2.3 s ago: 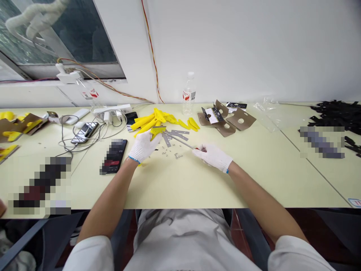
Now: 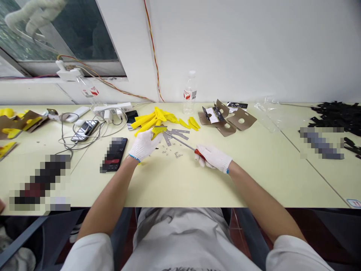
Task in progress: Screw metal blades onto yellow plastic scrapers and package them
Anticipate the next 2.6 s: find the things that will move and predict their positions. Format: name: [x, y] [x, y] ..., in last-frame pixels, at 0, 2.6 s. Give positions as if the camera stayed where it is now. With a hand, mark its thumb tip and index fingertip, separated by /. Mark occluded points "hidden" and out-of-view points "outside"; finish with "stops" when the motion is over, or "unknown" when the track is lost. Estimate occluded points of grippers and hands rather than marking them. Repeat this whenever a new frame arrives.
red-handled screwdriver: [193, 151] [208, 143]
right hand: [194, 145]/[197, 159] [173, 141]/[172, 143]

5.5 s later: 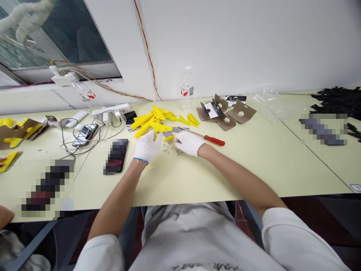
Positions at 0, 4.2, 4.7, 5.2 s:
yellow plastic scraper: hidden [156, 130] [161, 129] [168, 132]
right hand: [177, 141]/[177, 145] [187, 139]/[189, 137] [182, 142]/[184, 135] unknown

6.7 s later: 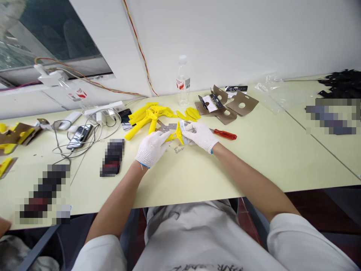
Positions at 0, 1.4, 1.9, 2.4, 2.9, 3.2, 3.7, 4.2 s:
small yellow clamp plate: [195, 113] hidden [196, 107] [189, 132] [183, 135] stops

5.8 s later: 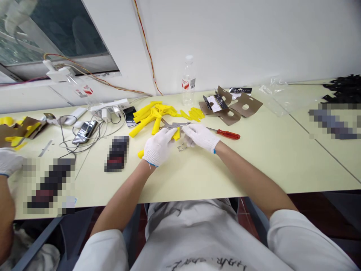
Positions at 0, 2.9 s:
yellow plastic scraper: [168, 139] [160, 138]
small yellow clamp plate: [177, 134] [166, 127]
left hand: [172, 138]/[176, 130] [169, 134]/[165, 139]

